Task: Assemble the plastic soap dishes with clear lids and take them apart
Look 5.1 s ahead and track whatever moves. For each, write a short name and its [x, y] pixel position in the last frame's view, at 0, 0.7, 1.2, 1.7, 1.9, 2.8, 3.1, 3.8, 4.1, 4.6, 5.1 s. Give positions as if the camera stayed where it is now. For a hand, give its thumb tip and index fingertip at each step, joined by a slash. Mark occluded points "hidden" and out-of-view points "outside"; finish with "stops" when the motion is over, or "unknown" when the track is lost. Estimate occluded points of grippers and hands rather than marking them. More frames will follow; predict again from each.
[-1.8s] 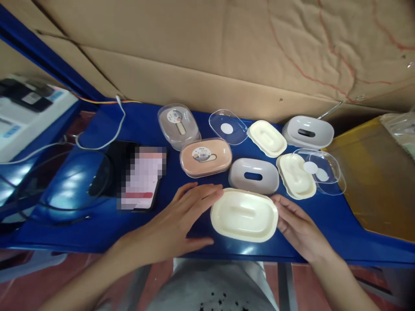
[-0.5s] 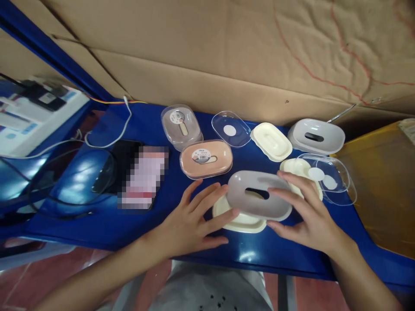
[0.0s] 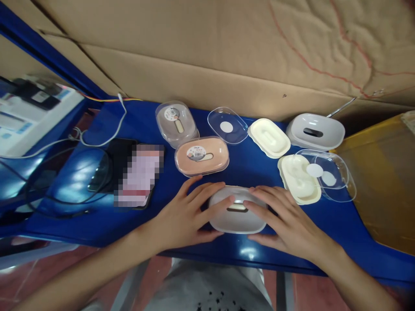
grey slotted soap tray: [237, 210] [237, 204] [238, 196] [236, 196] [235, 197] [239, 199] [238, 198] [234, 203] stops
clear lid with sticker: [320, 168] [322, 166] [329, 164] [318, 168] [258, 199] [239, 193] [238, 191] [234, 196] stops
left hand: [221, 225]/[233, 199] [226, 218]/[244, 200] [227, 214]/[239, 187] [230, 218]/[239, 190] [238, 234]/[239, 189] [224, 219]/[233, 196] [224, 219]/[231, 202] [222, 220]/[225, 207] [215, 212]/[224, 210] [213, 213]/[224, 211] [217, 219]/[224, 202]
right hand: [251, 231]/[244, 204] [297, 191]/[299, 167] [313, 178]/[308, 166] [320, 197]/[341, 168] [299, 228]/[307, 187] [262, 215]/[249, 202] [260, 217]/[247, 204] [260, 214]/[240, 210] [255, 219]/[239, 212] [249, 232]/[248, 189] [251, 229]/[245, 201]

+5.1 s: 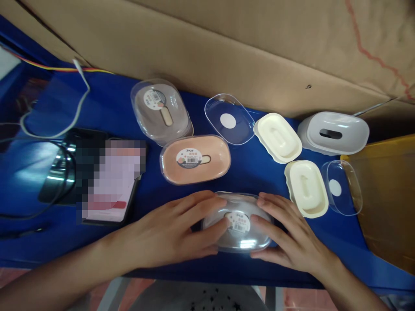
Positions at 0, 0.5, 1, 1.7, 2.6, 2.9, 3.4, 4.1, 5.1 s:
grey slotted soap tray: [237, 222] [237, 224] [238, 222] [238, 222] [241, 213] [233, 211] [199, 194] [185, 198] [185, 198]
clear lid with sticker: [238, 222] [238, 224] [238, 222] [239, 222] [242, 214] [234, 211] [199, 194] [184, 197] [184, 197]
cream soap dish base: [278, 137] [278, 137] [278, 137] [278, 137] [278, 137] [278, 137] [275, 136] [255, 196] [254, 194]
left hand: [214, 238]/[224, 222] [212, 233]/[225, 225] [212, 228]/[224, 226] [217, 244]/[227, 218] [222, 229]/[231, 205] [224, 258]/[218, 216] [214, 213]/[225, 202] [231, 248]/[248, 244] [218, 244]/[245, 241]
right hand: [253, 248]/[249, 220] [253, 249]/[252, 225] [253, 243]/[251, 223] [263, 253]/[272, 193] [262, 237]/[261, 204] [253, 230]/[248, 204] [264, 173]/[269, 148] [300, 229]/[277, 236] [258, 154]/[260, 125]

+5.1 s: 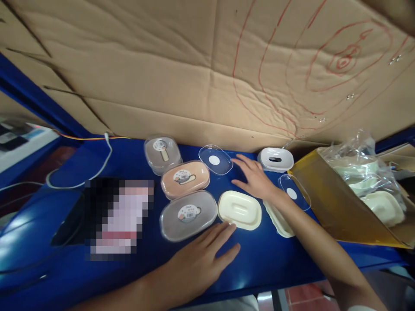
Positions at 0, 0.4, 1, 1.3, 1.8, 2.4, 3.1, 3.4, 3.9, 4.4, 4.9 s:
cream soap dish base: [239, 210] [240, 209] [240, 224] [245, 219] [239, 223] [237, 228] [239, 226] [238, 225] hidden hidden hidden
grey slotted soap tray: [276, 159] [275, 158] [247, 212] [245, 219] [240, 223] [238, 229] [239, 226] [238, 226] [240, 225] stops
clear lid with sticker: [215, 159] [215, 159] [215, 159] [215, 159] [215, 159] [225, 172] [233, 179] [241, 181] [241, 223] stops
left hand: [217, 259]/[238, 246] [221, 259]/[239, 245] [221, 254]/[243, 245] [227, 251]/[241, 241] [228, 249]/[236, 241] [229, 257]/[235, 246] [226, 254]/[233, 247] [223, 255]/[230, 251] [221, 247]/[235, 240] [225, 251]/[233, 239] [219, 250]/[233, 237]
right hand: [236, 178]/[233, 159] [275, 171]/[274, 151] [251, 235]/[244, 198] [252, 239]/[241, 210] [251, 242]/[238, 205] [237, 185]/[238, 186] [239, 194]/[237, 170] [248, 196]/[246, 173] [255, 243]/[242, 211] [255, 241]/[240, 215] [283, 190]/[284, 176]

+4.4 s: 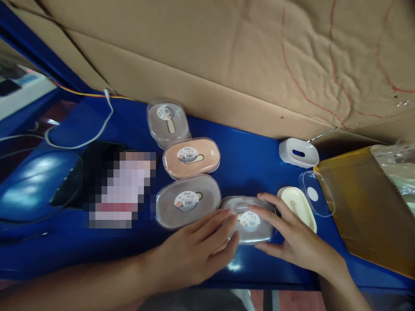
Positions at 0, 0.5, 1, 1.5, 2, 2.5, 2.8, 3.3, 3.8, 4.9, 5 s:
grey slotted soap tray: [247, 221] [248, 219] [248, 219] [248, 219] [249, 206] [241, 138] stops
clear lid with sticker: [248, 219] [249, 218] [249, 218] [249, 218] [251, 203] [242, 133] stops
cream soap dish base: [297, 209] [297, 209] [297, 209] [297, 209] [297, 209] [297, 209] [293, 209] [261, 211] [252, 212] [247, 209] [247, 209]
grey slotted soap tray: [299, 153] [299, 153] [299, 153] [299, 153] [299, 153] [299, 153] [299, 153] [299, 153] [281, 169] [248, 212] [248, 211]
left hand: [226, 246]/[238, 237] [220, 244]/[238, 233] [222, 246]/[237, 236] [223, 239]/[235, 236] [223, 238]/[240, 225] [223, 252]/[238, 243] [226, 262]/[239, 253] [226, 253]/[246, 245] [233, 242]/[245, 231] [223, 225]/[232, 213] [223, 225]/[233, 213]
right hand: [260, 239]/[249, 210] [305, 190]/[309, 173] [305, 188]/[313, 176] [301, 203]/[305, 190] [267, 241]/[256, 216] [268, 185]/[267, 158] [283, 228]/[275, 205] [304, 191]/[311, 173] [278, 187]/[273, 168] [266, 230]/[251, 202] [266, 230]/[252, 201]

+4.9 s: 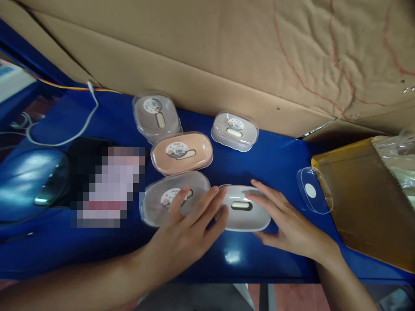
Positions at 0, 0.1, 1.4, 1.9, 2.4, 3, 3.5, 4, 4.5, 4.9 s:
cream soap dish base: [241, 206] [241, 205] [243, 204] [243, 204] [243, 204] [243, 206] [240, 203] [240, 206] [236, 201] [270, 171]
grey slotted soap tray: [242, 208] [242, 208] [243, 206] [243, 206] [243, 206] [243, 207] [242, 206] [243, 207] [238, 203] [271, 170]
clear lid with sticker: [314, 190] [314, 190] [310, 185] [296, 180] [285, 183] [250, 207] [245, 204] [245, 206] [240, 201] [274, 168]
left hand: [216, 222]/[225, 209] [216, 222]/[226, 210] [214, 223]/[229, 209] [215, 225]/[229, 211] [214, 225]/[228, 212] [213, 214]/[223, 204] [211, 212]/[229, 201] [213, 213]/[230, 201] [212, 213]/[226, 200] [204, 203]/[205, 193]
right hand: [261, 225]/[245, 198] [261, 226]/[246, 197] [292, 188]/[308, 166] [311, 173]/[303, 163] [281, 193]/[287, 164] [258, 229]/[251, 195] [247, 229]/[238, 200] [245, 230]/[238, 200] [239, 228]/[233, 200] [271, 187]/[272, 165]

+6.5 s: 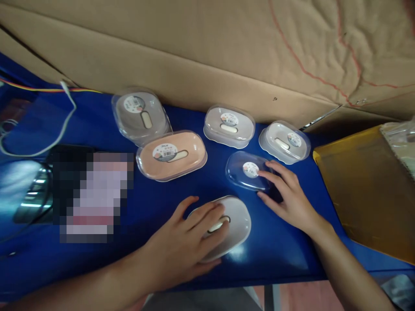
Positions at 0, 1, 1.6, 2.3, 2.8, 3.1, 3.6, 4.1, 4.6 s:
cream soap dish base: hidden [237, 258] [236, 226] [237, 220] [247, 216] [250, 210] [251, 209] [280, 211] [280, 211]
grey slotted soap tray: [219, 228] [233, 216] [289, 179] [294, 174] stops
peach slotted soap tray: [171, 156] [171, 156] [171, 156] [200, 184] [199, 183] [202, 181] [197, 167] [202, 168] [202, 168]
clear lid with sticker: [167, 153] [167, 153] [167, 153] [190, 163] [182, 144] stops
cream soap dish base: hidden hidden hidden [206, 176] [204, 179] [207, 178] [218, 192] stops
left hand: [223, 255]/[228, 228] [231, 267]/[236, 243] [226, 247]/[230, 228] [194, 182]/[187, 156] [205, 195]/[204, 171] [207, 203]/[213, 185] [196, 184]/[205, 174] [179, 168]/[187, 153] [168, 125]/[155, 103]
right hand: [262, 194]/[258, 173] [253, 245]/[244, 223] [287, 200]/[287, 182] [247, 242]/[236, 220] [246, 235]/[238, 226] [251, 224]/[242, 217] [250, 225]/[241, 217] [235, 232]/[227, 221] [245, 233]/[240, 232]

